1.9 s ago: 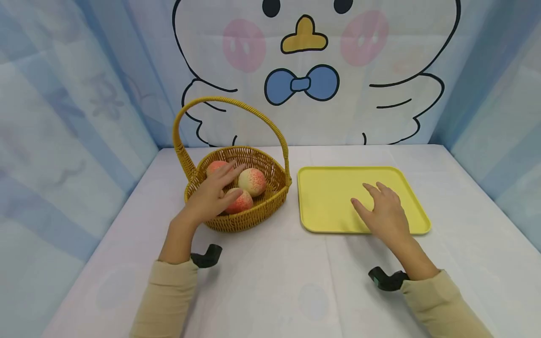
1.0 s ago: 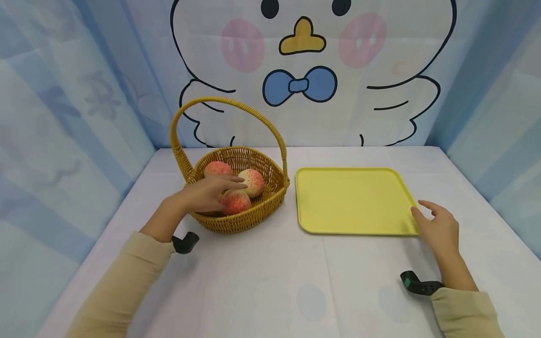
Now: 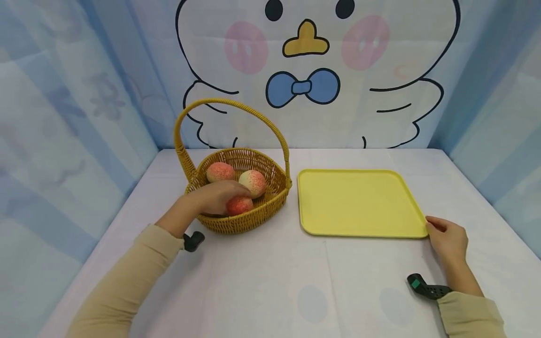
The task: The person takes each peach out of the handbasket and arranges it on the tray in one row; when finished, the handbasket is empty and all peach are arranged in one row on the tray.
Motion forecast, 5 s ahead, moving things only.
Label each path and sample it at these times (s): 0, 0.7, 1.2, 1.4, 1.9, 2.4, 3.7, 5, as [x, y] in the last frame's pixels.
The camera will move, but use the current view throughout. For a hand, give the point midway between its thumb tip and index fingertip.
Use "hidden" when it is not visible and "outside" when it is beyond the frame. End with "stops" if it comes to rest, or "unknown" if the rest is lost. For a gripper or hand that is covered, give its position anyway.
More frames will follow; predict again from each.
pink and cream peach: [239, 204] [240, 200] [243, 184] [247, 183] [271, 185] [297, 193] [319, 208] [319, 204]
left hand: [246, 202] [244, 200] [245, 184] [251, 184] [272, 185] [298, 193] [322, 206] [315, 199]

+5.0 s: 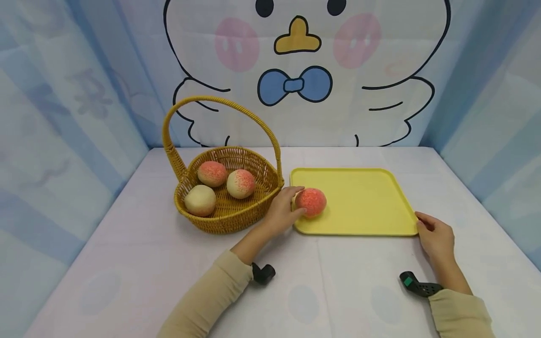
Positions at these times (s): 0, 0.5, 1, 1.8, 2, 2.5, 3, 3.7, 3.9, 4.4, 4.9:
pink and cream peach: [311, 203] [318, 199] [329, 197] [348, 195] [352, 195] [359, 194] [368, 195] [380, 195] [385, 195] [394, 195] [397, 195]
left hand: [307, 198] [314, 195] [325, 192] [342, 192] [347, 192] [353, 191] [361, 191] [376, 195] [382, 197] [389, 199] [392, 201]

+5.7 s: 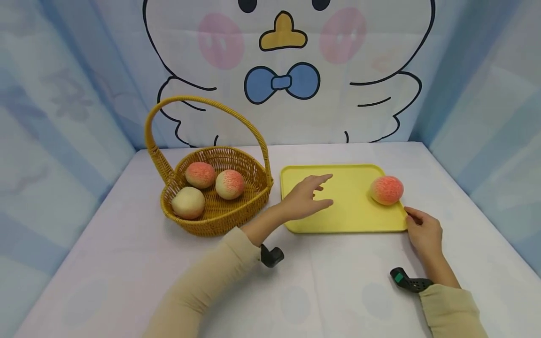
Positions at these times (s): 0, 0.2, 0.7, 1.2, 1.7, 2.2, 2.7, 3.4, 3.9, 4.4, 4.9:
pink and cream peach: [230, 184] [230, 184] [230, 184] [230, 184] [230, 184] [230, 184] [233, 184] [233, 184] [237, 179] [241, 180] [261, 186]
left hand: [333, 187] [318, 181] [277, 175] [257, 169] [249, 167] [243, 174] [241, 180] [239, 181] [244, 176] [247, 178] [265, 184]

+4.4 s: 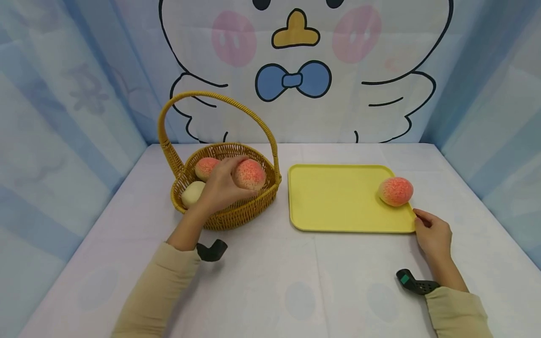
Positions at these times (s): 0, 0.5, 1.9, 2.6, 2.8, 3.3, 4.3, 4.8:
pink and cream peach: [249, 176] [269, 183] [305, 203] [303, 208] [303, 208] [304, 204] [317, 199] [329, 198]
left hand: [255, 174] [274, 181] [309, 200] [308, 204] [307, 203] [303, 200] [314, 198] [327, 197]

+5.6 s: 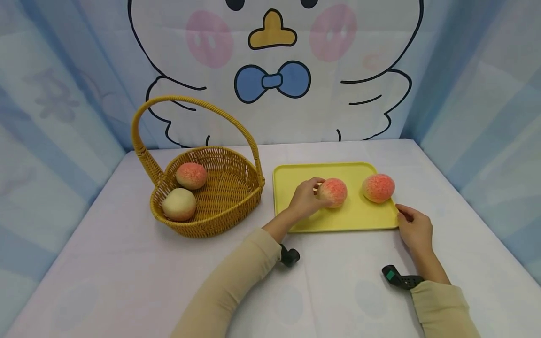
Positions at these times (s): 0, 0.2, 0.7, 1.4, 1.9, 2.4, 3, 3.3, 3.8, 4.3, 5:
pink and cream peach: [333, 192] [338, 191] [346, 189] stops
left hand: [330, 191] [335, 190] [344, 187] [346, 187] [320, 184] [291, 179] [258, 170] [241, 158] [216, 135] [204, 144] [203, 168]

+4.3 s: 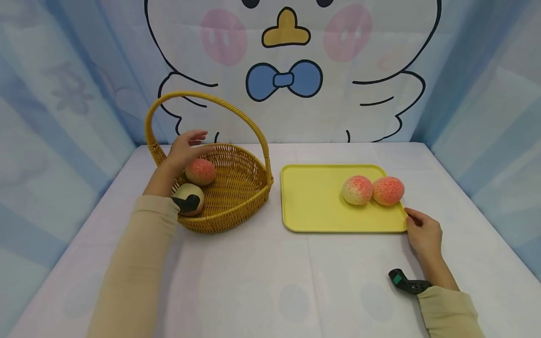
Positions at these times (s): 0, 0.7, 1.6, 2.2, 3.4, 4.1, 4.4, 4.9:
pink and cream peach: [200, 172] [202, 171] [202, 172] [210, 164] [234, 170] [273, 181] [287, 186] [298, 195]
left hand: [214, 140] [212, 164] [211, 171] [218, 164] [241, 171] [277, 184] [289, 188] [301, 196]

